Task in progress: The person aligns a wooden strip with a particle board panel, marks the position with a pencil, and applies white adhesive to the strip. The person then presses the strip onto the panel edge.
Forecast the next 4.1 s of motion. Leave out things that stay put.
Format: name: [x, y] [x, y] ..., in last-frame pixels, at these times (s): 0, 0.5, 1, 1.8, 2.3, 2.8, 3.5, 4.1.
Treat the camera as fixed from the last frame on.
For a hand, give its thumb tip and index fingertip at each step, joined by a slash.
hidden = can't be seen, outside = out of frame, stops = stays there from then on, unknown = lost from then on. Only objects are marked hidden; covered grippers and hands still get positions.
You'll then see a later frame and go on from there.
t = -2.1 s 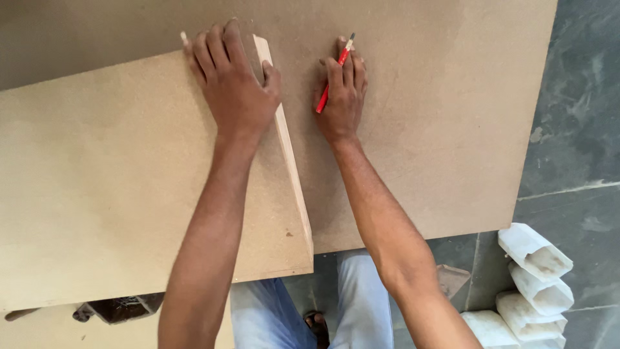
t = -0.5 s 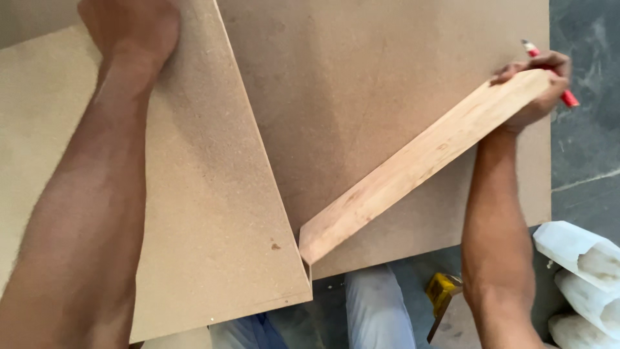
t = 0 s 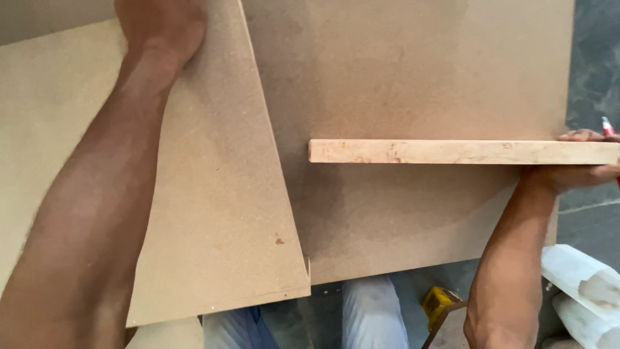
light wooden strip: [465, 152] [460, 153] [444, 199] outside outside outside outside outside
red pencil: [614, 150] outside [603, 265] outside outside outside outside outside
right hand: outside/[603, 141] outside/[614, 143] [533, 239]/[577, 236] outside outside outside outside outside

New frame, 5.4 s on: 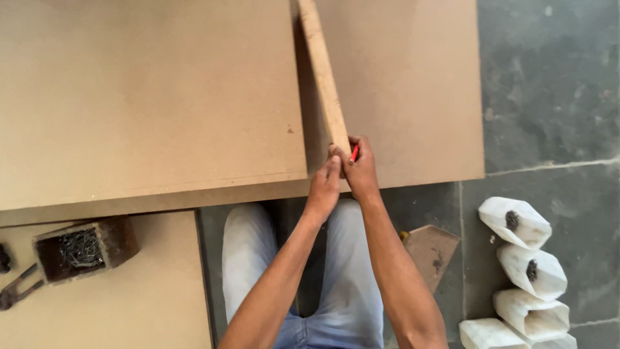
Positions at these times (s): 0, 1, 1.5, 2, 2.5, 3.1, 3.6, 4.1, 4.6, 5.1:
light wooden strip: [325, 80] [303, 68] [303, 68] [303, 68] [303, 68] [303, 68] [303, 68] [308, 71] [296, 69] [293, 61]
red pencil: [355, 152] [360, 201] [350, 26] [305, 13] outside stops
left hand: [335, 159]/[345, 158] [277, 199]/[263, 193] [277, 116]/[252, 96] [247, 118]/[223, 112] [252, 160]/[241, 165] [276, 99]/[260, 55] [282, 109]/[269, 62] [284, 100]/[271, 56] [293, 103]/[270, 58] [288, 100]/[271, 59]
right hand: [332, 148]/[342, 143] [349, 184]/[352, 171] [341, 40]/[339, 23] [323, 29]/[300, 7] outside outside [335, 99]/[319, 32] [322, 116]/[314, 54] [310, 112]/[301, 47] [300, 111]/[292, 47]

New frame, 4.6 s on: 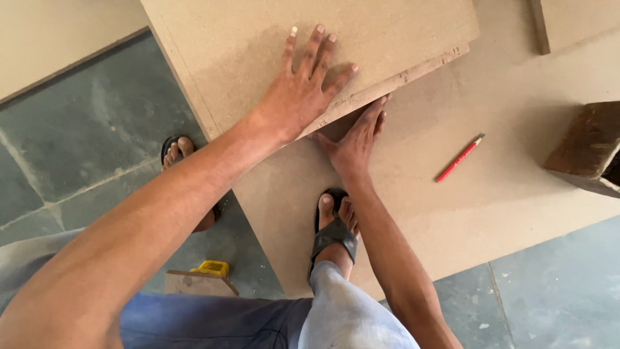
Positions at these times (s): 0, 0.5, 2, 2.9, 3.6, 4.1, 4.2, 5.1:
left hand: [311, 113]/[353, 67] [314, 105]/[353, 68] [222, 152]/[188, 149] [209, 114]/[229, 102] [205, 119]/[225, 107] [250, 139]/[194, 107] [262, 154]/[206, 109] [245, 146]/[216, 110]
right hand: [313, 134]/[381, 102] [312, 121]/[379, 91] [471, 28]/[455, 10] [463, 26]/[456, 12] [468, 25]/[458, 14] [464, 28]/[452, 19] [465, 28]/[454, 18] [305, 169]/[310, 171]

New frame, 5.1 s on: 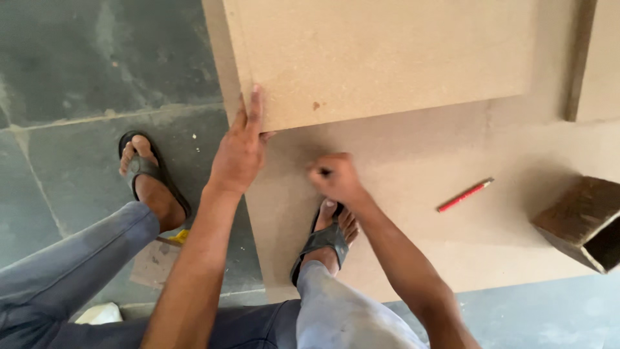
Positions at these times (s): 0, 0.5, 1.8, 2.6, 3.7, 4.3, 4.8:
left hand: [270, 129]/[255, 84] [357, 125]/[370, 80] [443, 94]/[484, 69] [452, 98]/[483, 69] [446, 99]/[482, 73] [341, 123]/[321, 58] [276, 130]/[247, 84]
right hand: [319, 165]/[322, 169] [371, 127]/[368, 139] [494, 98]/[531, 60] [495, 94]/[502, 75] [502, 94]/[515, 63] [483, 99]/[529, 64] [469, 104]/[519, 60]

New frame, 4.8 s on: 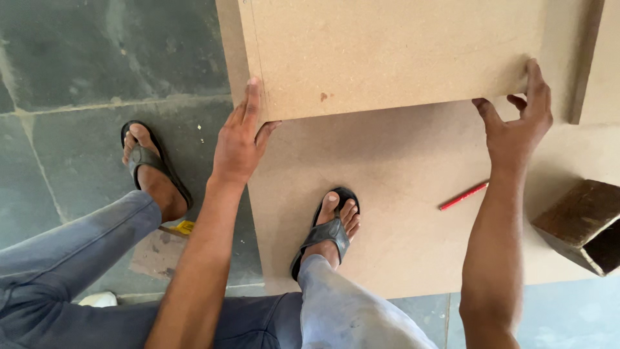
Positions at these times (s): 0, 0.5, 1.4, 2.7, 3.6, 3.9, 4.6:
left hand: [282, 124]/[256, 77] [415, 110]/[435, 71] [458, 106]/[482, 60] [273, 129]/[256, 84] [283, 127]/[266, 80] [287, 126]/[241, 76] [286, 124]/[264, 91]
right hand: [475, 104]/[527, 61] [473, 101]/[531, 64] [510, 97]/[524, 77] [290, 149]/[301, 155] [279, 165]/[290, 168] [294, 163]/[307, 168] [303, 122]/[303, 125]

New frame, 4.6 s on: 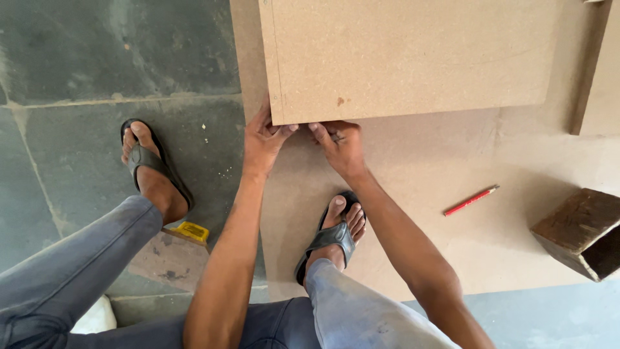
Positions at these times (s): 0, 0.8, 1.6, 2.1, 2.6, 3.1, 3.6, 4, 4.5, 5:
red pencil: [471, 201] [471, 201] [471, 201] [471, 201] [471, 201] [484, 195] [478, 177] [445, 201] [454, 220] [515, 149]
left hand: [297, 125]/[274, 90] [296, 122]/[273, 95] [284, 126]/[281, 121] [292, 122]/[277, 101] [363, 125]/[323, 84] [472, 115]/[526, 80] [491, 113]/[551, 80] [483, 115]/[541, 91] [473, 107]/[518, 96] [475, 105]/[513, 90]
right hand: [314, 123]/[313, 126] [312, 124]/[315, 128] [368, 123]/[366, 127] [349, 123]/[346, 124] [391, 142]/[389, 141] [478, 191]/[503, 186] [466, 179]/[482, 178] [456, 201]/[472, 195] [464, 199]/[454, 189] [523, 128]/[523, 127]

